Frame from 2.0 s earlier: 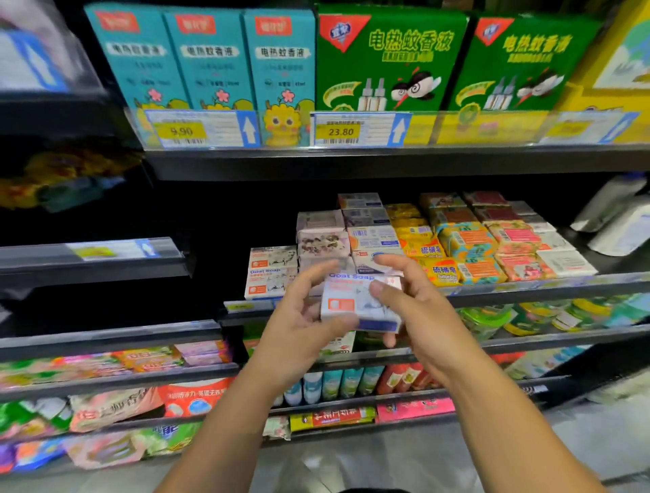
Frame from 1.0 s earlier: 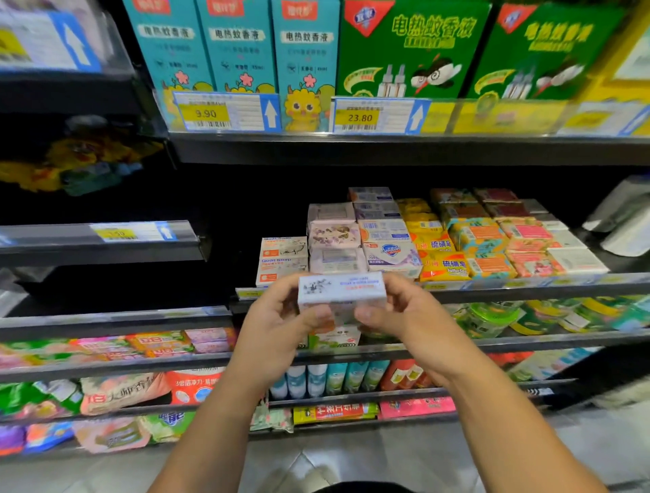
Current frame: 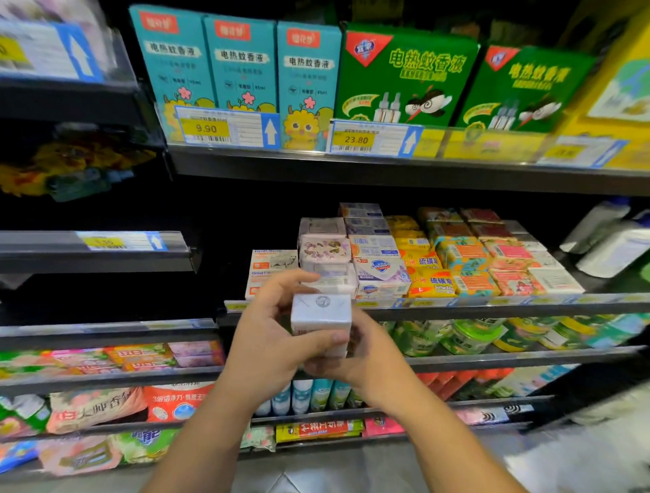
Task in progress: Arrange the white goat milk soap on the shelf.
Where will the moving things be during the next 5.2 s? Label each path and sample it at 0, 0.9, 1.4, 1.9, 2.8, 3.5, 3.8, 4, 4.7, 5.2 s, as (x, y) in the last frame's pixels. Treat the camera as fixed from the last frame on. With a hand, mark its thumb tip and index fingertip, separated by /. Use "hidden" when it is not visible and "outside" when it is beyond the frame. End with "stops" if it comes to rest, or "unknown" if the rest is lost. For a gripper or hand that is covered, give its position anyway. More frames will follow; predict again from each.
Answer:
white goat milk soap box: (322, 320) (306, 296) (315, 292) (309, 265) (278, 234) (277, 245) stops
left hand: (338, 342)/(319, 285) (296, 302)/(268, 272) (294, 284)/(278, 258) (310, 280)/(297, 235) (270, 250)/(268, 222) (286, 270)/(277, 246) (285, 293)/(281, 270) (286, 280)/(287, 269) (490, 256)/(480, 232) (514, 233)/(493, 210)
right hand: (313, 370)/(315, 316) (331, 304)/(331, 274) (335, 285)/(329, 275) (324, 256)/(318, 236) (305, 261)/(317, 224) (307, 259)/(316, 232) (311, 256)/(317, 231) (333, 257)/(334, 238) (538, 265)/(541, 249) (531, 251)/(536, 244)

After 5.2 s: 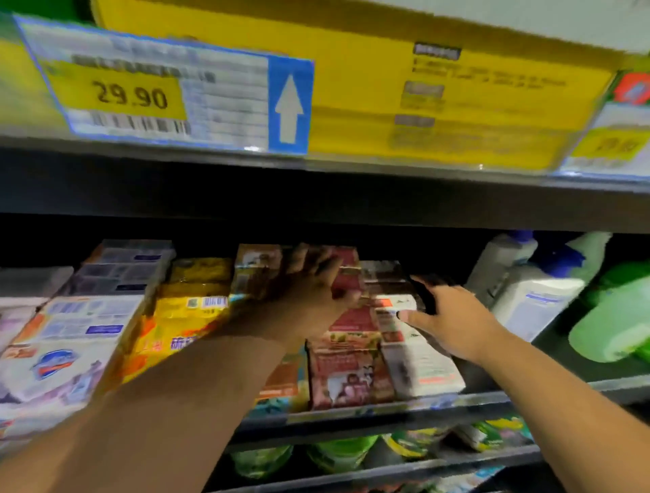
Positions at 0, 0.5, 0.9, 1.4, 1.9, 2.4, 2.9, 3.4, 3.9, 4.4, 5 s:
white goat milk soap box: (383, 272) (383, 272) (382, 270) (384, 275) (422, 269) (451, 357) outside outside outside outside hidden
left hand: (359, 285)/(340, 248) (363, 287)/(343, 248) (360, 287)/(342, 247) (360, 287)/(342, 248) (364, 292)/(343, 253) (379, 416)/(412, 297) outside/(328, 427) outside unknown
right hand: (398, 312)/(413, 297) (384, 307)/(381, 252) (385, 311)/(376, 263) (387, 307)/(382, 267) (416, 283)/(432, 253) (454, 339)/(473, 322) outside/(401, 465) outside/(389, 472) outside outside outside

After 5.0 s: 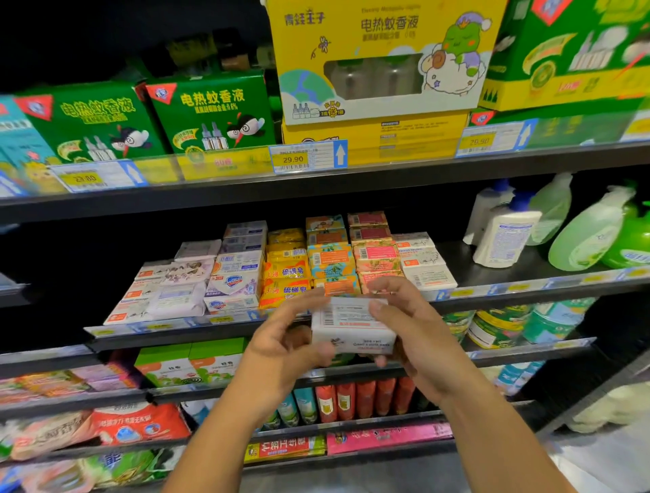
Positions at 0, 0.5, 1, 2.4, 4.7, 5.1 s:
white goat milk soap box: (353, 324) (336, 313) (343, 324) (230, 292) (174, 248) (173, 251)
left hand: (346, 350)/(331, 302) (329, 317)/(304, 285) (345, 341)/(311, 284) (220, 293)/(215, 269) (173, 258)/(171, 243) (167, 260)/(168, 243)
right hand: (369, 303)/(365, 292) (350, 338)/(351, 303) (342, 362)/(356, 307) (252, 283)/(254, 270) (150, 282)/(188, 242) (139, 285)/(180, 244)

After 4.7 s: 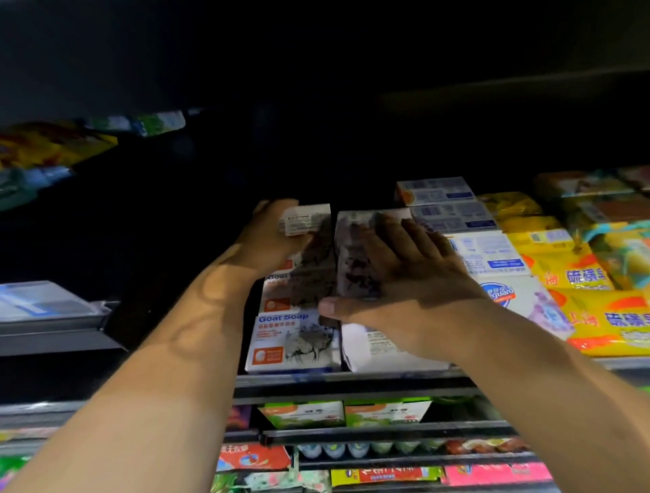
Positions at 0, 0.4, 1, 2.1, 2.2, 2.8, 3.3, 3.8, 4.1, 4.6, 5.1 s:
left hand: (309, 237)/(300, 213) (305, 241)/(298, 212) (302, 299)/(312, 293) outside outside outside outside outside outside outside outside
right hand: (331, 292)/(369, 212) (327, 303)/(357, 216) (347, 268)/(351, 248) outside outside outside outside outside outside outside outside

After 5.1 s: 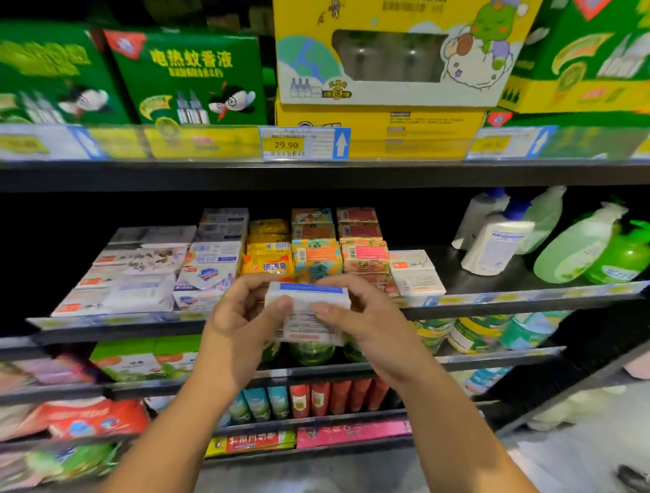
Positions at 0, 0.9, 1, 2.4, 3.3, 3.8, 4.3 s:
white goat milk soap box: (307, 311) (313, 352) (305, 340) (308, 334) (310, 300) (225, 320) (87, 274)
left hand: (292, 295)/(277, 275) (307, 380)/(302, 323) (294, 365)/(290, 317) (326, 350)/(294, 300) (304, 322)/(272, 274) (207, 298)/(205, 302) (98, 279)/(96, 261)
right hand: (314, 301)/(314, 282) (337, 315)/(325, 314) (322, 360)/(316, 315) (295, 383)/(306, 325) (333, 320)/(345, 273) (251, 298)/(251, 305) (117, 252)/(109, 246)

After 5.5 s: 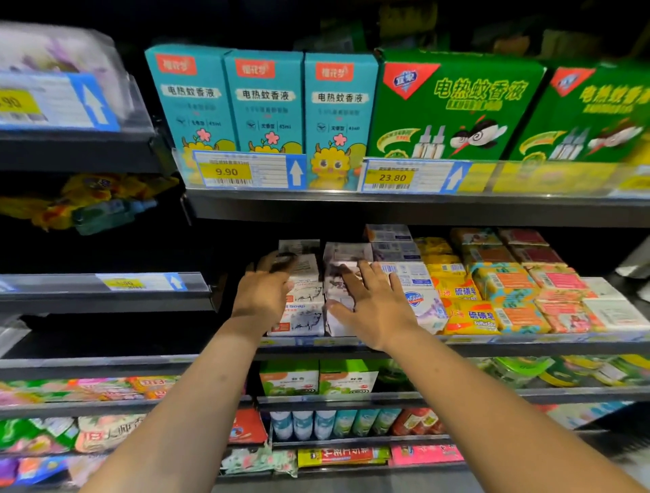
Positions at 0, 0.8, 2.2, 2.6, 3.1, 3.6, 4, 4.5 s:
white goat milk soap box: (601, 289) (601, 289) (601, 289) (601, 289) (603, 292) outside outside outside
left hand: (287, 278)/(292, 267) (319, 277)/(318, 260) (569, 314)/(563, 263) (567, 314)/(559, 264) (576, 318)/(561, 265) (638, 315)/(624, 250) outside outside
right hand: (331, 300)/(343, 268) (348, 290)/(353, 262) (603, 322)/(576, 264) (605, 319)/(570, 269) (608, 315)/(599, 285) outside outside outside

